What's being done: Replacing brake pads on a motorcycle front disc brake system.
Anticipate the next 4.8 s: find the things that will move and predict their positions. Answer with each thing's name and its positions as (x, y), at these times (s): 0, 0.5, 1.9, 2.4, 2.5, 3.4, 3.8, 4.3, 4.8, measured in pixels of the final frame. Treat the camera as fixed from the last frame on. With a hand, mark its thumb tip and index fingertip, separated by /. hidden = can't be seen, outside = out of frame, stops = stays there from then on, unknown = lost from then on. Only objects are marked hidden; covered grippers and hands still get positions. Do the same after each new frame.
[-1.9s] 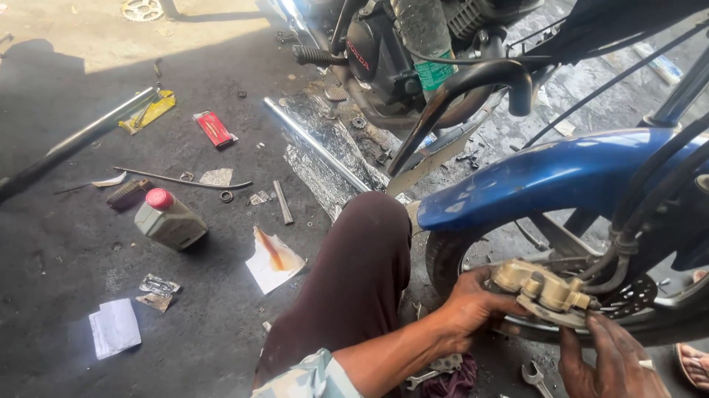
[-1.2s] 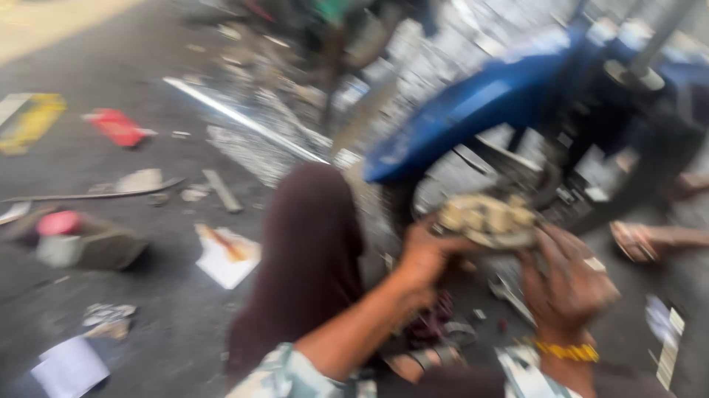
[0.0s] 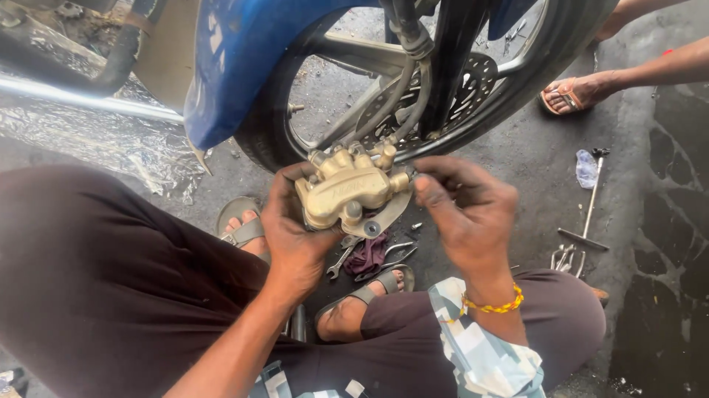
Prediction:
gold brake caliper: (350, 192) (345, 196) (325, 175) (319, 173) (324, 175) (314, 188) (312, 178) (317, 189) (307, 193)
metal combination pliers: (390, 258) (390, 258) (390, 258) (390, 258) (390, 258) (390, 258) (390, 258) (397, 262) (404, 266)
small metal hex key: hidden hidden (392, 159) (406, 164) hidden hidden hidden hidden hidden
left hand: (360, 221)/(319, 168) (358, 220)/(313, 175) (325, 206)/(308, 151) (317, 206)/(305, 174) (302, 209)/(292, 176) (318, 220)/(297, 164) (315, 208)/(303, 161) (318, 222)/(282, 157) (312, 217)/(271, 157)
right hand: (421, 178)/(422, 163) (407, 174)/(401, 174) (428, 157)/(406, 164) (408, 161)/(390, 150) (405, 163)/(387, 151) (616, 224)/(605, 225) (403, 261)/(410, 245) (388, 271)/(386, 249) (408, 283)/(419, 266)

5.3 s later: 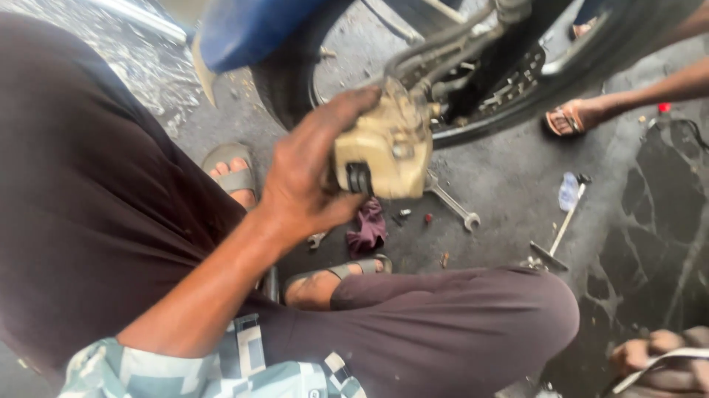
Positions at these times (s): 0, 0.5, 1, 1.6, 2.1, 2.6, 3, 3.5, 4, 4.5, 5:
gold brake caliper: (388, 148) (386, 143) (388, 149) (388, 147) (390, 145) (391, 143) (391, 140) (395, 142) (395, 146) (390, 141) (398, 136)
metal combination pliers: (659, 367) (498, 212) (508, 226) (487, 225) (501, 235) (490, 225) (494, 184) (488, 194) (506, 192) (515, 173) (509, 182)
left hand: (371, 160)/(369, 97) (373, 172)/(371, 87) (369, 175)/(371, 99) (363, 174)/(372, 106) (363, 173)/(371, 107) (355, 165)/(372, 105) (354, 175)/(375, 102) (354, 170)/(379, 104) (356, 179)/(380, 108) (362, 170)/(373, 95) (358, 166)/(383, 96)
right hand: (639, 317)/(618, 302) (479, 272)/(491, 206) (464, 278)/(471, 248) (436, 276)/(434, 272) (464, 295)/(470, 248) (493, 269)/(473, 215) (541, 199)/(484, 153) (534, 208)/(508, 168) (569, 242)/(527, 191) (586, 183)/(536, 138) (541, 210)/(548, 168)

